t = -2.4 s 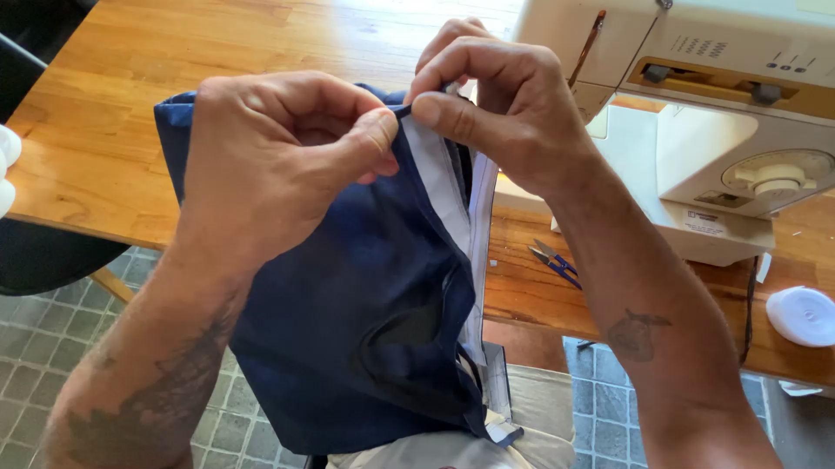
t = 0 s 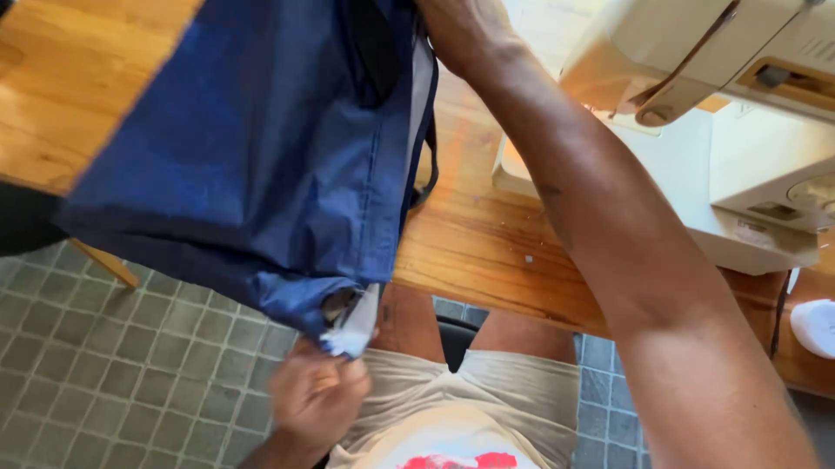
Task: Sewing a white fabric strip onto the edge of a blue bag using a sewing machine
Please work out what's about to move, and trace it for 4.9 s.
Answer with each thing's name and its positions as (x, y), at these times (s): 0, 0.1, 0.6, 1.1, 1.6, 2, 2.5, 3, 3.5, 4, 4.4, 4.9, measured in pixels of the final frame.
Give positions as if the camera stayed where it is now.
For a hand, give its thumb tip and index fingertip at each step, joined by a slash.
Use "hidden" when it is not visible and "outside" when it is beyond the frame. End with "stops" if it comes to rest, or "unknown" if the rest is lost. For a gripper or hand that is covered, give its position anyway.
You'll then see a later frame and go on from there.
blue fabric bag: (261, 150) (258, 158) (275, 169) (283, 181) (281, 173) (348, 171) (283, 179) (273, 192) (258, 197) stops
roll of white fabric strip: (815, 327) (815, 327) (815, 327) (815, 327) (815, 327) outside (645, 311) (408, 277) (473, 335) (506, 371) (538, 373) (565, 404)
left hand: (339, 357)/(336, 356) (367, 354)/(361, 354) (405, 339)/(379, 320) (393, 297)/(391, 302) (317, 283)/(323, 288) (297, 278)/(296, 315) (332, 283)/(327, 267) (353, 298)/(347, 287) (418, 343)/(416, 298) (488, 398)/(495, 373) (534, 409)/(544, 395) (511, 228)/(533, 232)

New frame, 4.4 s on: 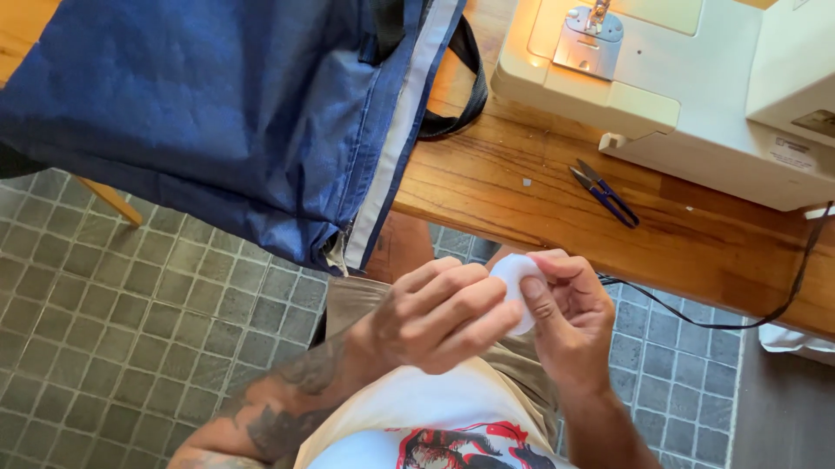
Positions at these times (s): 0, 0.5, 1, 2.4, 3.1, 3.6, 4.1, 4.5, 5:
blue fabric bag: (222, 104) (222, 104) (222, 104) (222, 104) (222, 104) (222, 104) (222, 104) (168, 87) (179, 84)
roll of white fabric strip: (515, 289) (556, 334) (567, 305) (252, 328) (187, 381) (198, 307) (183, 245) (150, 229) (128, 256)
small white piece of tape: hidden (516, 139) (531, 169) (531, 169) (531, 169) (531, 169) (531, 169) (531, 169) hidden
left hand: (500, 314)/(513, 301) (498, 131)/(522, 133) (444, 211)/(427, 157) (287, 303)/(310, 288) (257, 375)/(268, 379) (212, 374)/(232, 358) (151, 289)/(157, 306) (82, 269)/(65, 292) unknown
right hand: (531, 286)/(540, 270) (566, 318)/(567, 299) (572, 300)/(594, 277) (331, 300)/(325, 278) (414, 143)/(393, 149) (482, 5)/outside (471, 29)/(467, 43) (432, 78)/(451, 81) (452, 115)/(468, 112)

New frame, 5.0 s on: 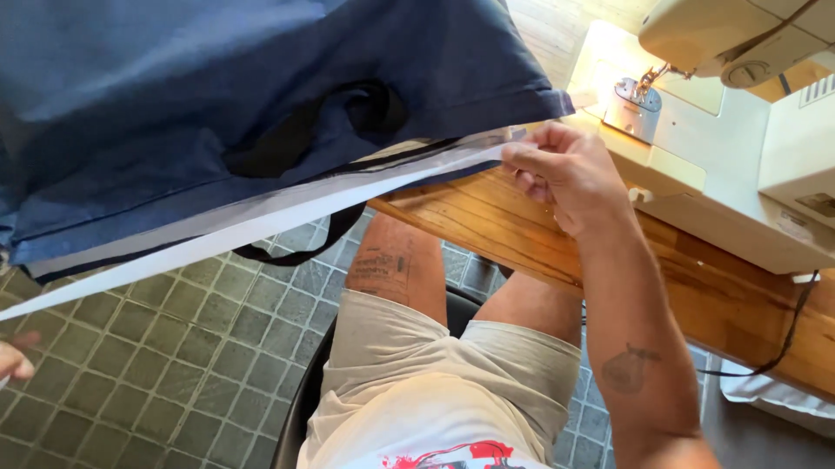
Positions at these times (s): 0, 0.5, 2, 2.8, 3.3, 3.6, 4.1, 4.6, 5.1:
blue fabric bag: (261, 91) (261, 91) (261, 91) (261, 91) (269, 91) (276, 90) (273, 96) (281, 86) (279, 84)
roll of white fabric strip: (196, 250) (209, 273) (203, 256) (223, 227) (237, 214) (246, 212) (240, 220) (228, 221) (226, 220)
right hand: (505, 152)/(518, 151) (517, 140)/(524, 146) (518, 141)/(529, 152) (528, 143)/(543, 151) (527, 144)/(525, 139) (524, 146)/(520, 142) (515, 155)/(521, 164) (512, 148)/(518, 147) (518, 155)/(513, 146)

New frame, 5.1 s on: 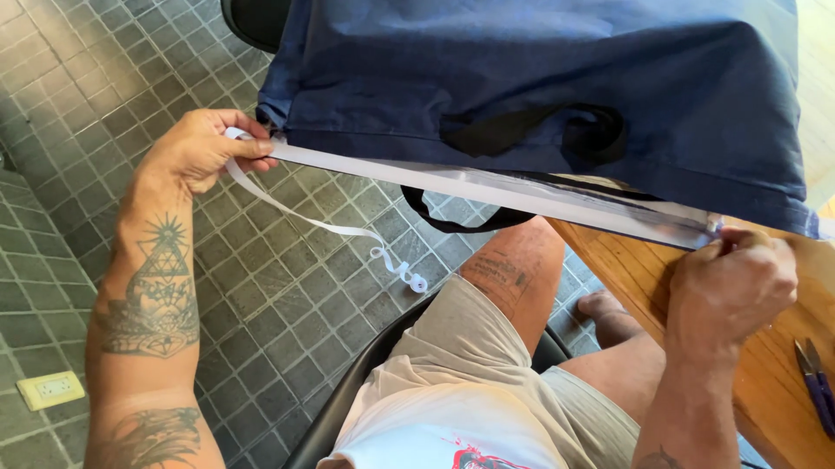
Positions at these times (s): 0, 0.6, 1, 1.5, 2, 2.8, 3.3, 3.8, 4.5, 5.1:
blue fabric bag: (535, 85) (513, 83) (503, 86) (517, 94) (518, 88) (511, 77) (514, 80) (511, 90) (499, 98) (499, 98)
roll of white fabric strip: (417, 180) (424, 182) (431, 184) (429, 301) (450, 267) (423, 250) (460, 251) (458, 251) (464, 301) (468, 297)
left hand: (271, 149)/(265, 138) (260, 148)/(250, 138) (267, 154)/(262, 147) (395, 204)/(387, 172) (411, 179)/(407, 168) (410, 152)/(389, 135) (442, 163)/(433, 157) (452, 157)/(438, 162) (472, 265)/(463, 261) (328, 195)/(308, 194)
right hand: (724, 246)/(722, 235) (714, 258)/(716, 241) (722, 253)/(722, 241) (744, 213)/(758, 233) (649, 242)/(651, 234) (654, 196)/(656, 174) (689, 183)/(673, 199) (683, 204)/(672, 224) (502, 344)/(491, 328) (699, 397)/(682, 371)

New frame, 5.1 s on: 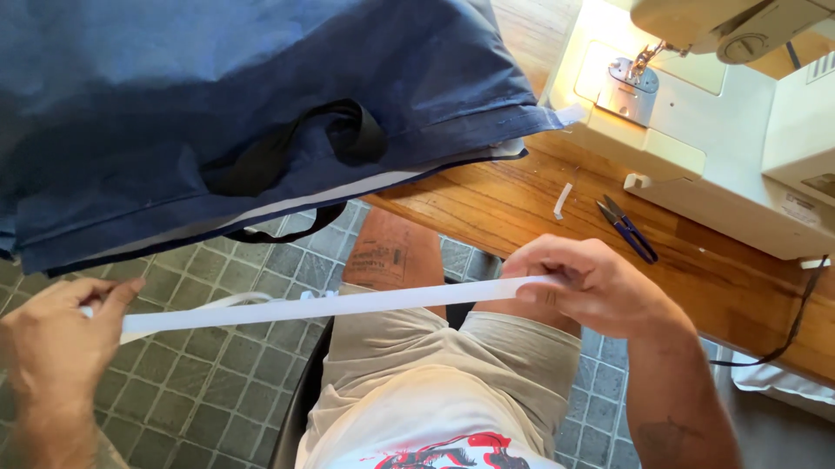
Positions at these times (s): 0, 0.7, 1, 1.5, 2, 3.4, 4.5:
blue fabric bag: (248, 104) (248, 104) (248, 104) (248, 104) (267, 94) (261, 99) (259, 104)
roll of white fabric strip: (320, 307) (319, 276) (408, 266) (505, 179) (494, 160) (480, 197) (489, 188)
left hand: (140, 280)/(117, 290) (123, 297)/(96, 331) (342, 257)/(348, 255) (484, 178)/(491, 176) (475, 161)/(472, 167) (502, 203)/(480, 192) (485, 192)/(477, 191)
right hand: (523, 292)/(507, 276) (550, 200)/(552, 200) (522, 228)/(520, 219) (527, 174)/(531, 177) (514, 158)/(521, 156) (493, 179)/(498, 177) (486, 185)/(493, 177)

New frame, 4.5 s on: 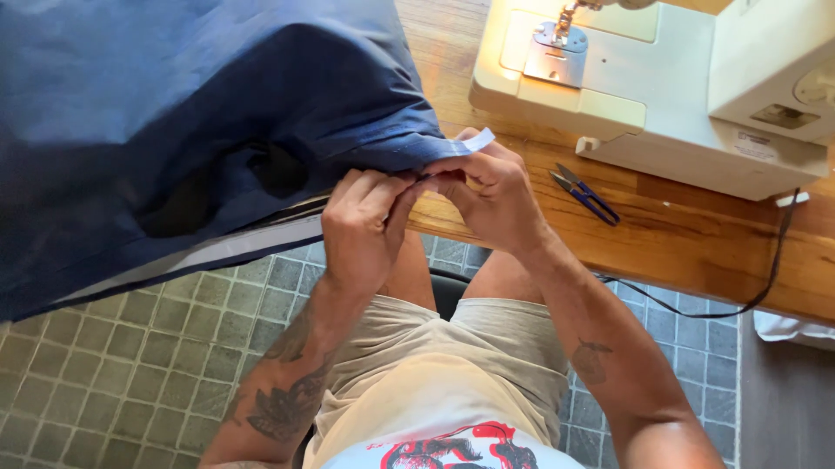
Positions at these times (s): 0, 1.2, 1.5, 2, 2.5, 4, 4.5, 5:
blue fabric bag: (202, 130) (213, 138) (234, 118) (245, 127) (222, 139) hidden (186, 131) (195, 120)
roll of white fabric strip: (424, 180) (386, 208) (342, 248) (214, 280) (216, 276) (196, 287) (189, 292) (286, 357)
left hand: (421, 184)/(414, 185) (328, 291)/(341, 269) (241, 345)/(248, 340) (101, 332)/(101, 327) (1, 373)/(28, 365) (26, 380)/outside outside (202, 407)/(175, 403)
right hand: (421, 178)/(426, 168) (496, 107)/(502, 104) (516, 96)/(524, 96) (519, 119)/(524, 114) (543, 113)/(537, 112) unknown

